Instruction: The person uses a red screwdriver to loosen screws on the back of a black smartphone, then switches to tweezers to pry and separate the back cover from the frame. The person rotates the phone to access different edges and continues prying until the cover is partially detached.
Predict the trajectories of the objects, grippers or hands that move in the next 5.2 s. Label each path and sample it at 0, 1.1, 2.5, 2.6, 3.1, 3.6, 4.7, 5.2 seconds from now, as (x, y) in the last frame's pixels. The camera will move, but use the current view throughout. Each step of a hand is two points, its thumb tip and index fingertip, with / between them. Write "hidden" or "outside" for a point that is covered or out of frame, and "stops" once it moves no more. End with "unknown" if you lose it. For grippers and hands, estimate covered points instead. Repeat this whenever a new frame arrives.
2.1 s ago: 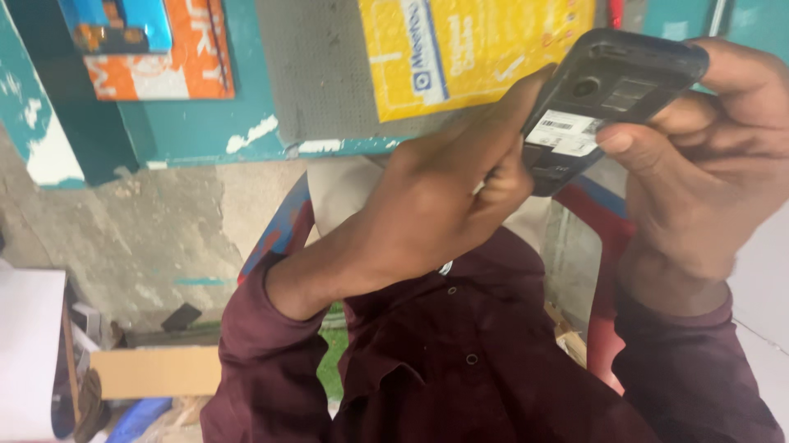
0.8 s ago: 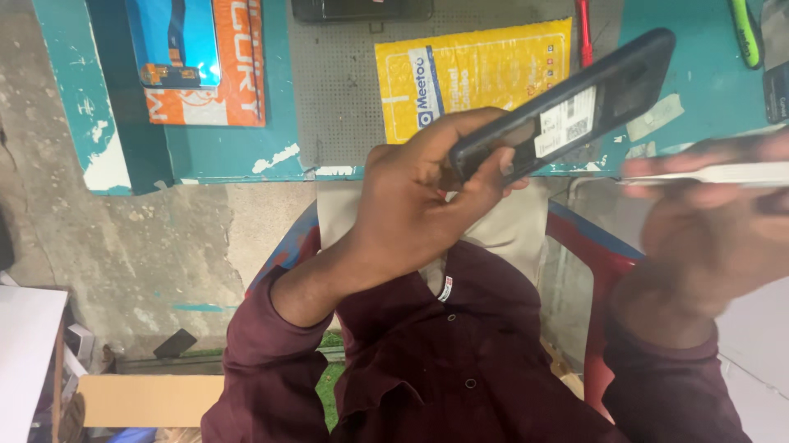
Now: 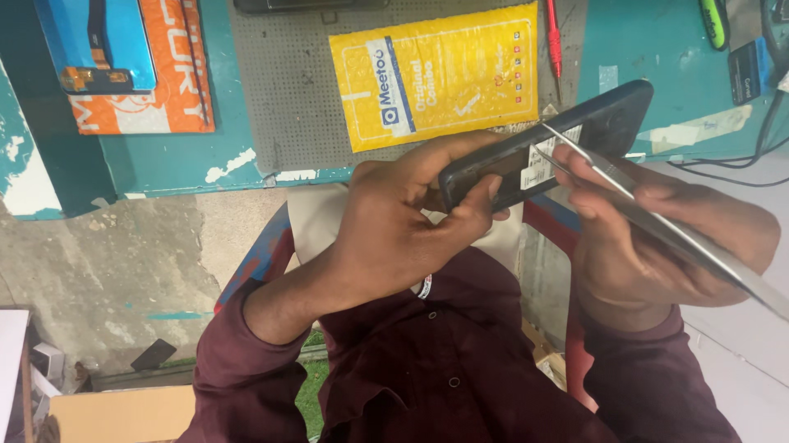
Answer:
black phone: (549, 148) (531, 163) (523, 170) (517, 171) (495, 140) (479, 109) (474, 109) (451, 109)
metal tweezers: (672, 228) (605, 261) (652, 223) (644, 213) (626, 150) (560, 203) (580, 197) (555, 190)
left hand: (496, 191)/(498, 142) (496, 179)/(492, 152) (499, 210)/(491, 165) (495, 207)/(482, 166) (469, 173)/(470, 130) (424, 149)/(441, 112) (453, 163)/(448, 114) (429, 148)/(431, 106)
right hand: (628, 177)/(666, 162) (520, 213)/(555, 214) (557, 226)/(578, 220) (549, 224)/(561, 209) (527, 142)/(548, 126) (491, 165)/(515, 167) (480, 157)/(494, 153) (466, 145)/(480, 141)

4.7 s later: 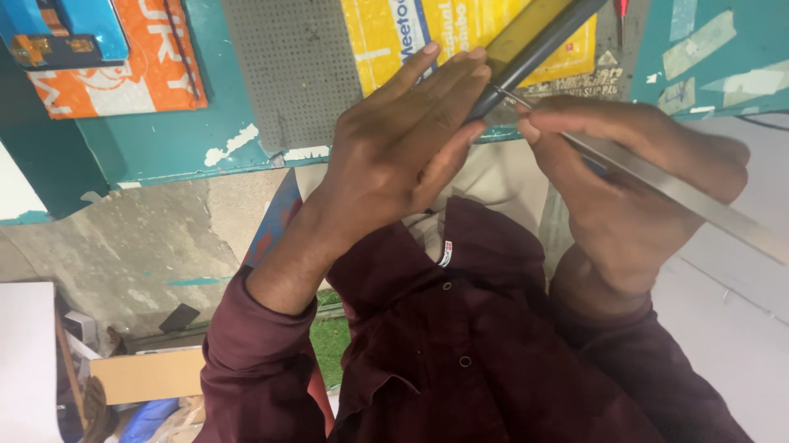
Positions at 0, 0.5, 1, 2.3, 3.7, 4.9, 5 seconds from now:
black phone: (512, 64) (484, 65) (488, 70) (469, 75) (473, 61) (473, 71) (477, 59)
metal tweezers: (647, 175) (609, 164) (554, 176) (607, 64) (562, 153) (588, 33) (631, 76)
left hand: (484, 129)/(481, 72) (457, 112)/(460, 61) (462, 118)/(461, 63) (446, 111)/(456, 59) (440, 100)/(448, 53) (451, 105)/(461, 51) (448, 98)/(463, 45)
right hand: (520, 124)/(539, 121) (503, 109)/(522, 105) (490, 118)/(511, 131) (528, 87)/(534, 72) (518, 119)/(527, 101) (548, 68)/(549, 69) (544, 66)/(559, 62)

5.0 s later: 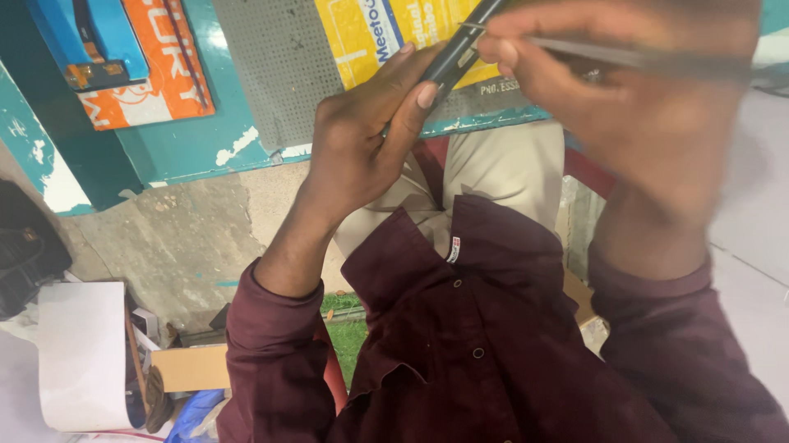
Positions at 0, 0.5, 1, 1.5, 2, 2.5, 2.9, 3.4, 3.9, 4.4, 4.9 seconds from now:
black phone: (459, 52) (457, 56) (454, 49) (442, 39) (448, 37) (465, 51) (464, 41) (474, 39) (491, 24) (493, 17) (494, 17)
metal tweezers: (610, 54) (552, 132) (541, 133) (552, 104) (580, 89) (612, 72) (641, 57) (614, 82) (606, 99) (610, 89) (607, 88)
left hand: (433, 90)/(444, 40) (444, 104)/(438, 48) (434, 74)/(436, 33) (426, 65)/(427, 29) (434, 61)/(430, 44) (436, 72)/(447, 26) (437, 80)/(441, 36) (436, 81)/(448, 19) (466, 59)/(461, 6) (480, 51)/outside (479, 52)/(475, 0)
right hand: (523, 53)/(536, 47) (497, 88)/(507, 79) (487, 69)/(500, 74) (472, 31)/(483, 22) (516, 28)/(516, 24) (517, 41)/(516, 30) (529, 32)/(531, 15) (532, 31)/(547, 18) (537, 44)/(549, 32) (549, 35)/(563, 23) (546, 34)/(555, 21)

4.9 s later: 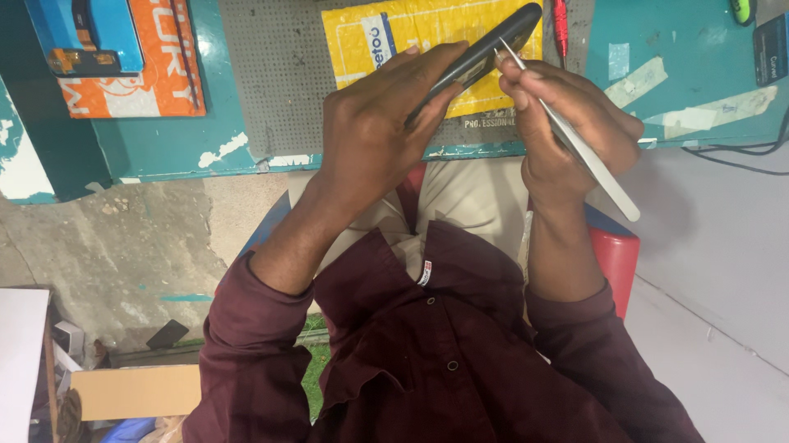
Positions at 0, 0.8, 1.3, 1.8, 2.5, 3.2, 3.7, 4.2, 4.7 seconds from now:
black phone: (477, 62) (474, 57) (473, 56) (469, 56) (467, 56) (468, 65) (467, 75) (465, 85) (466, 87)
metal tweezers: (570, 133) (564, 121) (568, 113) (637, 35) (634, 27) (587, 144) (603, 135) (594, 125) (589, 128)
left hand: (462, 90)/(462, 45) (462, 88)/(459, 39) (458, 84)/(455, 29) (458, 85)/(454, 37) (454, 87)/(447, 39) (456, 94)/(450, 38) (451, 81)/(442, 50) (452, 79)/(454, 51) (456, 83)/(454, 51)
right hand: (520, 81)/(529, 71) (511, 68)/(519, 54) (517, 65)/(524, 47) (522, 22)/(528, 5) (514, 32)/(521, 9) (527, 108)/(555, 102) (520, 90)/(555, 82) (503, 80)/(542, 69) (498, 84)/(534, 71)

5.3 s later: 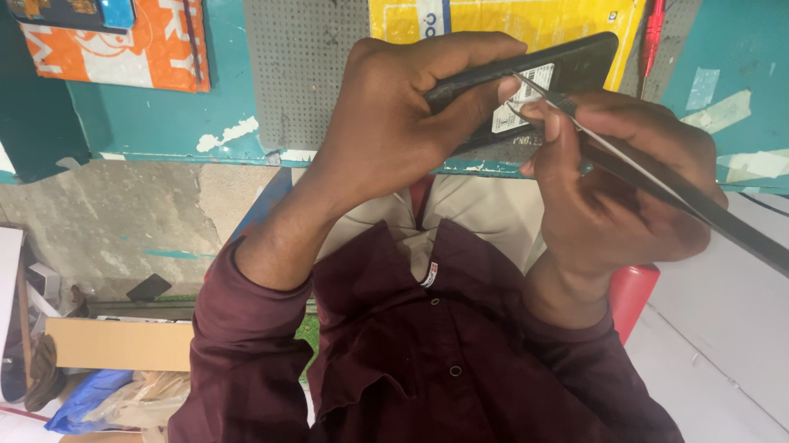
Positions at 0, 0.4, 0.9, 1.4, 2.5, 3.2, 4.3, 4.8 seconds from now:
black phone: (520, 94) (521, 90) (523, 90) (529, 88) (483, 23) (479, 81) (429, 86) (444, 86)
left hand: (512, 85)/(514, 46) (511, 86)/(507, 47) (509, 102)/(516, 54) (507, 109)/(517, 64) (453, 66)/outside (422, 105)/(476, 35) (404, 49)/(443, 111) (379, 50)/(458, 136)
right hand: (555, 102)/(606, 100) (554, 100)/(596, 96) (553, 105)/(572, 98) (553, 107)/(574, 94) (731, 66)/(766, 52) (750, 66)/(767, 46) (727, 93)/(773, 62) (451, 210)/(492, 125)

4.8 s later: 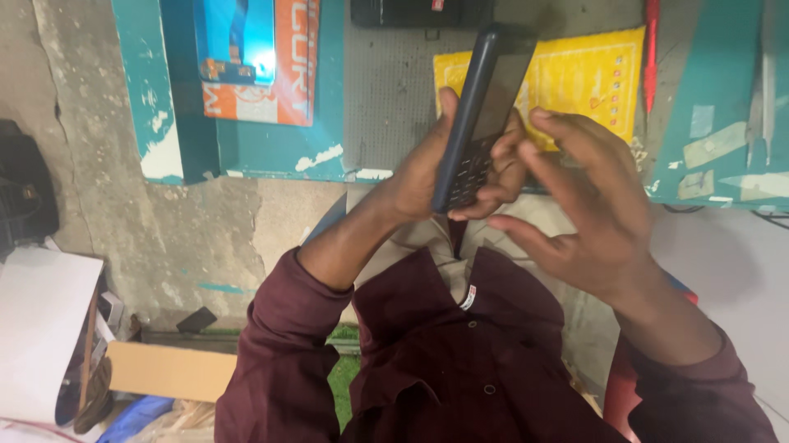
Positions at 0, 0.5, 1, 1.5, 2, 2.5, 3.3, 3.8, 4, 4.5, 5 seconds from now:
black phone: (483, 121) (491, 122) (485, 116) (486, 118) (480, 150) (464, 147) (452, 146) (455, 127) (486, 122) (509, 166) (448, 180)
left hand: (432, 95)/(495, 162) (494, 151)/(542, 103) (506, 132)/(499, 96) (503, 132)/(515, 112) (505, 159)/(494, 122) (497, 161)/(479, 121) (477, 165)/(468, 124) (475, 145)/(474, 92) (473, 164)/(494, 94) (469, 175)/(492, 162) (460, 176)/(485, 173)
right hand: (489, 224)/(524, 146) (541, 179)/(541, 159) (569, 186)/(584, 137) (578, 164)/(592, 121) (575, 157)/(573, 138) (557, 163)/(567, 141) (550, 169)/(561, 146) (547, 172)/(566, 134) (580, 145)/(593, 112) (576, 159)/(596, 123) (671, 112)/(696, 93)

